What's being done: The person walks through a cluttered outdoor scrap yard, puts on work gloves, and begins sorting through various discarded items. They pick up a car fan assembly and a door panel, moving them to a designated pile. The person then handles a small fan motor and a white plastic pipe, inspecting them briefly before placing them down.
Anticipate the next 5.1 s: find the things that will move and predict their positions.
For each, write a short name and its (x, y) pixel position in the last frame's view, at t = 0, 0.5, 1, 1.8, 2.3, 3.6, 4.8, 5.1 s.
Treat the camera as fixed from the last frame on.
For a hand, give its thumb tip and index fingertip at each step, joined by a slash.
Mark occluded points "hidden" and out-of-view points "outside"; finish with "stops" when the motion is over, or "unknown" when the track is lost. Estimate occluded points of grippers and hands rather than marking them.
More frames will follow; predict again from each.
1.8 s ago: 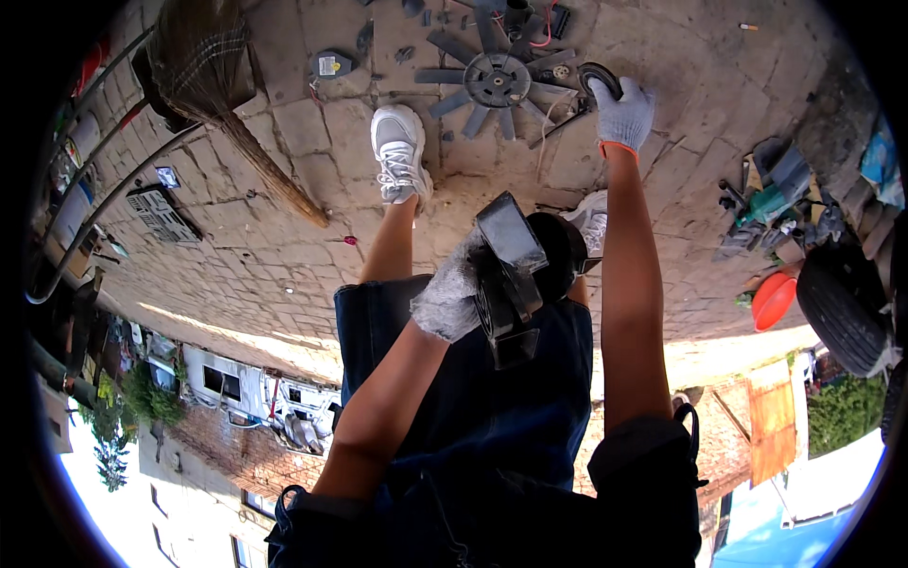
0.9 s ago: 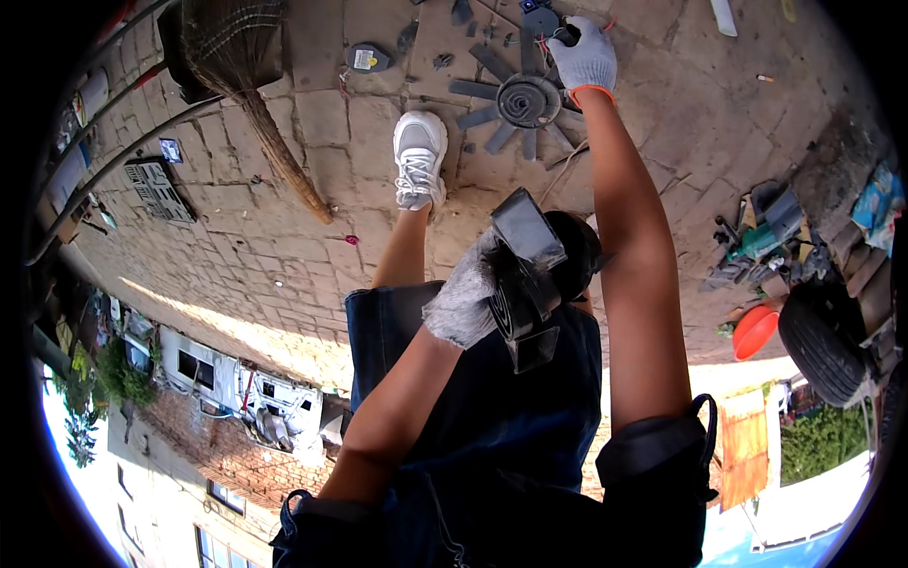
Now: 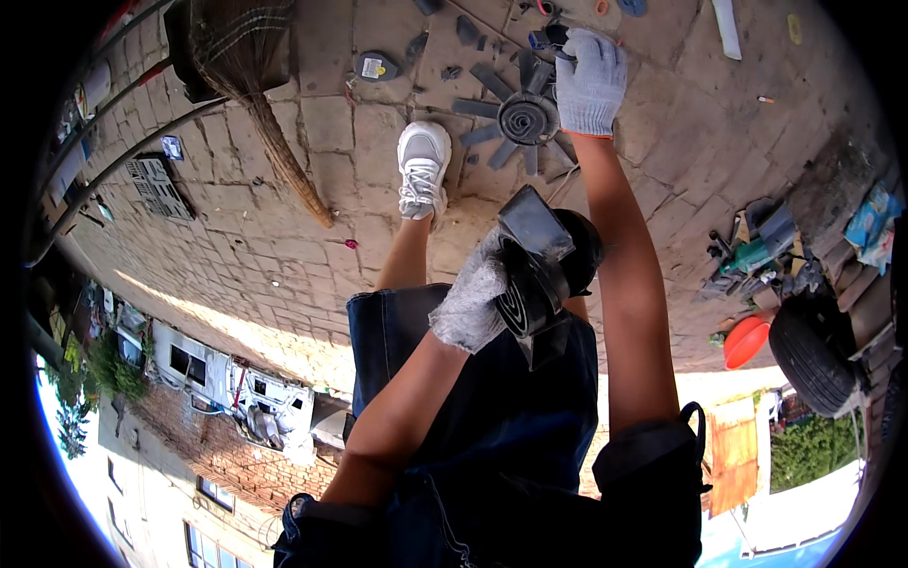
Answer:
bunch of black plastic scraps: (541, 273) (548, 275) (551, 263) (558, 264) (555, 266) (564, 263) (564, 261) (570, 258)
small black plastic fitting: (539, 78) (539, 78) (539, 78) (539, 78) (539, 78) (555, 119) (555, 126) (553, 135)
gray disc with blue connector: (555, 38) (651, 59) (622, 63) (660, 86) (619, 33) stops
left hand: (506, 264)/(540, 227) (509, 273)/(550, 230) (523, 254)/(556, 219) (519, 252)/(549, 213) (521, 246)/(555, 218) (527, 241)/(557, 221) (538, 244)/(560, 215) (552, 241)/(567, 213)
right hand: (560, 50)/(568, 44) (637, 56)/(648, 53) (634, 71)/(639, 65) (649, 77)/(654, 79) (571, 80)/(593, 63) (541, 130)/(574, 117) (528, 127)/(566, 129) (527, 135)/(549, 139)

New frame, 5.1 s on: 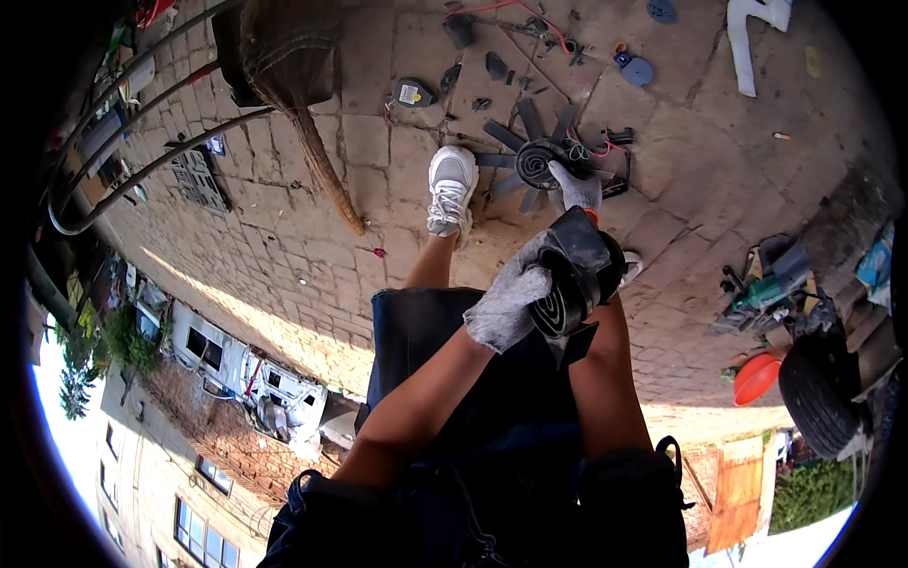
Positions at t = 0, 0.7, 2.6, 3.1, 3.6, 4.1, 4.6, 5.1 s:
bunch of black plastic scraps: (573, 281) (555, 276) (551, 278) (571, 293) (523, 419) (411, 504) (322, 508) hidden
black plastic fan blade wheel: (542, 162) (551, 159) (847, 278) (737, 233) hidden hidden hidden hidden
coiled black rubber strip: (538, 165) (545, 163) (842, 307) (806, 516) hidden hidden hidden hidden
small black plastic fitting: (576, 165) hidden (611, 273) (626, 320) (652, 290) (652, 244) (648, 176) (629, 81)
white curved plastic pipe: (738, 20) (738, 20) (738, 20) (724, 21) (790, 100) hidden (259, 525) hidden
left hand: (556, 265)/(575, 241) (536, 260)/(559, 239) (652, 253)/(601, 212) (629, 269)/(584, 233) (627, 381)/(585, 341) (331, 452)/(365, 471) (276, 475)/(263, 478) unknown

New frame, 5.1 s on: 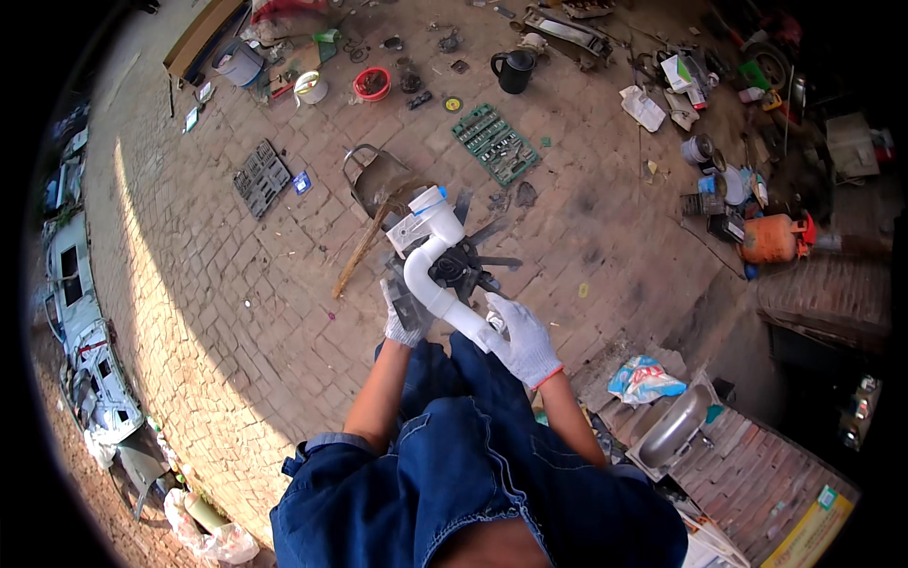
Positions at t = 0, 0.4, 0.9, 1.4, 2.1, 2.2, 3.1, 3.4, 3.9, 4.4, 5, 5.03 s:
bunch of black plastic scraps: (406, 302) (493, 273) (557, 209) (579, 167) (560, 258) (546, 266) (496, 282) (505, 287) (494, 300) (511, 277) (494, 340) (486, 344)
black plastic fan blade wheel: (460, 263) (546, 234) (607, 180) (611, 148) (584, 223) (565, 233) (494, 262) (501, 262) (493, 281) (518, 252) (509, 276) (501, 280)
coiled black rubber strip: (453, 267) (540, 241) (602, 184) (608, 147) (581, 225) (563, 235) hidden hidden hidden (516, 255) (508, 283) (500, 287)
small black plastic fitting: (488, 283) (536, 279) (538, 269) (539, 259) (539, 259) (539, 259) (539, 259) (539, 259) (534, 255) (609, 293) (626, 230) (624, 224)
white curved plastic pipe: (417, 268) (499, 239) (559, 177) (558, 133) (546, 230) (529, 243) (484, 272) (488, 278) (481, 290) (487, 277) (477, 304) (469, 309)
left hand: (404, 276)/(419, 263) (510, 254)/(510, 236) (594, 201)/(580, 180) (602, 152)/(596, 153) (574, 240)/(577, 241) (555, 246)/(559, 247) (481, 275)/(485, 272) (488, 279)/(491, 276) (487, 294)/(487, 291) (515, 269)/(506, 265) (496, 309)/(477, 293) (488, 312)/(470, 297)
right hand: (485, 331)/(495, 296) (617, 311)/(621, 276) (698, 239)/(685, 225) (693, 289)/(690, 287) (621, 276)/(618, 280) (597, 284)/(596, 287) (540, 259)/(543, 255) (549, 273)/(550, 252) (532, 264)/(539, 255) (602, 301)/(608, 300) (622, 245)/(624, 226) (621, 240)/(623, 218)

